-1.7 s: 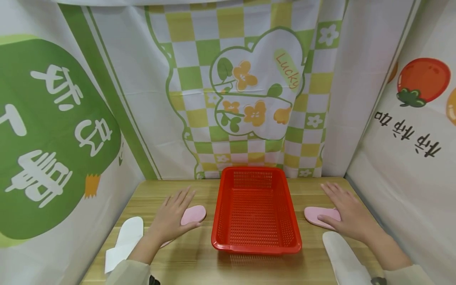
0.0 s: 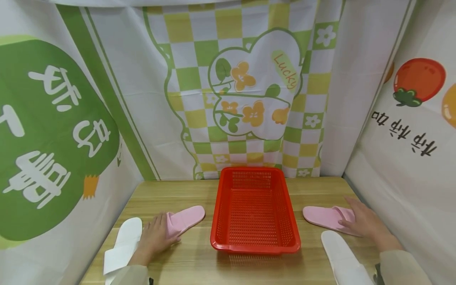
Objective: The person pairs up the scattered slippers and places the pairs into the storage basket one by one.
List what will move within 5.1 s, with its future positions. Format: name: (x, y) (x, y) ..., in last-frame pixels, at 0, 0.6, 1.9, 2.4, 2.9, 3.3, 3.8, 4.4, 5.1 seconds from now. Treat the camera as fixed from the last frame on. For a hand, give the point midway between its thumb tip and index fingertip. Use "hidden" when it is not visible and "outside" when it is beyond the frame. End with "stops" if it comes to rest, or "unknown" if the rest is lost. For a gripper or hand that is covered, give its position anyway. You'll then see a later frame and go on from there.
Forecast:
right hand: (333, 208) (335, 214) (329, 213) (331, 214) (331, 214) (331, 215) (332, 217) (333, 220) (334, 216)

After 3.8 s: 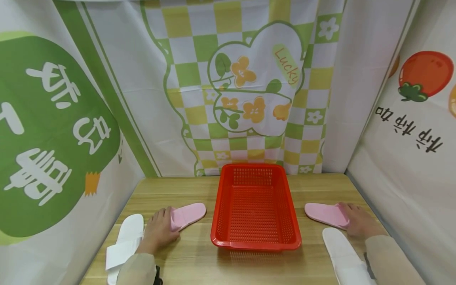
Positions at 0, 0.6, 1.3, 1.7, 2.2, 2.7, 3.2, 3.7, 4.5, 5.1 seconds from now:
pink slipper: (177, 220) (176, 220) (175, 220) (175, 221) (176, 216) (175, 213) (176, 209) (180, 202) (194, 196) (202, 195)
pink slipper: (338, 216) (340, 216) (341, 213) (343, 209) (342, 203) (342, 198) (338, 194) (330, 188) (319, 184) (306, 185)
left hand: (170, 217) (170, 217) (169, 218) (168, 218) (170, 213) (168, 211) (170, 208) (174, 201) (186, 196) (194, 194)
right hand: (334, 214) (334, 217) (336, 213) (337, 208) (336, 202) (335, 199) (332, 195) (326, 189) (315, 186) (305, 186)

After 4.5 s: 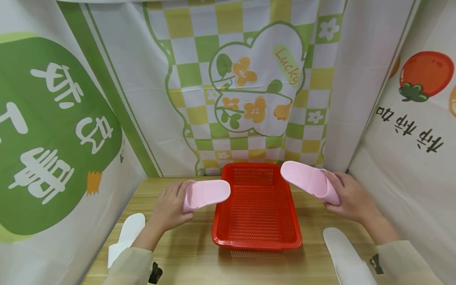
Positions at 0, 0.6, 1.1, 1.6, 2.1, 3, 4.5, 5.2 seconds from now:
pink slipper: (195, 196) (203, 194) (212, 195) (220, 196) (227, 199) (228, 203) (233, 204) (234, 204)
pink slipper: (319, 184) (307, 184) (295, 187) (286, 192) (280, 197) (273, 203) (266, 206) (262, 205)
left hand: (187, 196) (195, 194) (201, 195) (210, 196) (216, 197) (223, 201) (232, 203) (233, 203)
right hand: (316, 185) (305, 186) (296, 189) (288, 194) (282, 200) (276, 204) (268, 207) (263, 207)

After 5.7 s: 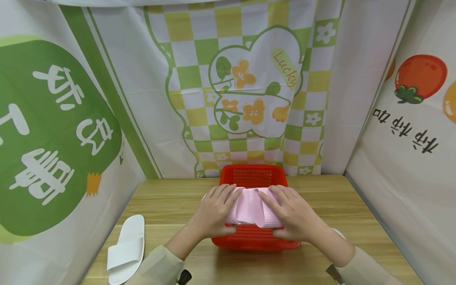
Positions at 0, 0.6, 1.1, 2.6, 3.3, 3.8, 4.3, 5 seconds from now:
right hand: (259, 209) (259, 209) (255, 210) (253, 220) (252, 215) stops

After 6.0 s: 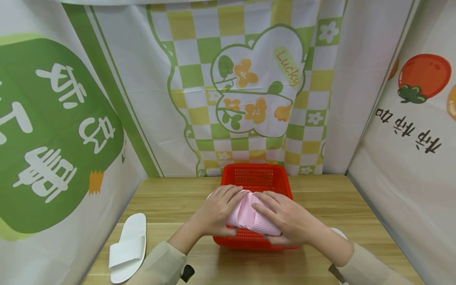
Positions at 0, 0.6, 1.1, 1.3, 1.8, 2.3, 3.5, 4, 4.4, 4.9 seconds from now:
pink slipper: (241, 209) (241, 208) (241, 208) (241, 208) (242, 205) (243, 201) (248, 191) (252, 185) (256, 182) (258, 180)
pink slipper: (256, 215) (257, 214) (257, 213) (257, 213) (257, 212) (258, 209) (262, 202) (265, 196) (266, 193) (267, 191)
left hand: (236, 208) (237, 207) (237, 206) (237, 207) (237, 205) (237, 203) (223, 203) (222, 209) (221, 214) (218, 218)
right hand: (251, 217) (252, 217) (252, 217) (251, 217) (252, 216) (254, 213) (259, 204) (260, 199) (262, 195) (262, 193)

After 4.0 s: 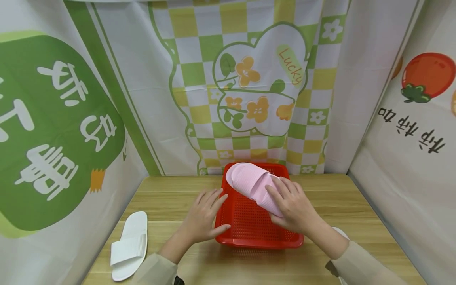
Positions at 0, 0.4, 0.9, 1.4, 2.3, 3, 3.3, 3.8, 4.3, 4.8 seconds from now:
pink slipper: (254, 184) (257, 181) (259, 179) (261, 177) (264, 178) (265, 183) (265, 183) stops
left hand: (223, 208) (222, 213) (219, 217) stops
right hand: (262, 198) (263, 195) (263, 192) (261, 191) (258, 190) (258, 193) (257, 192) (257, 194) stops

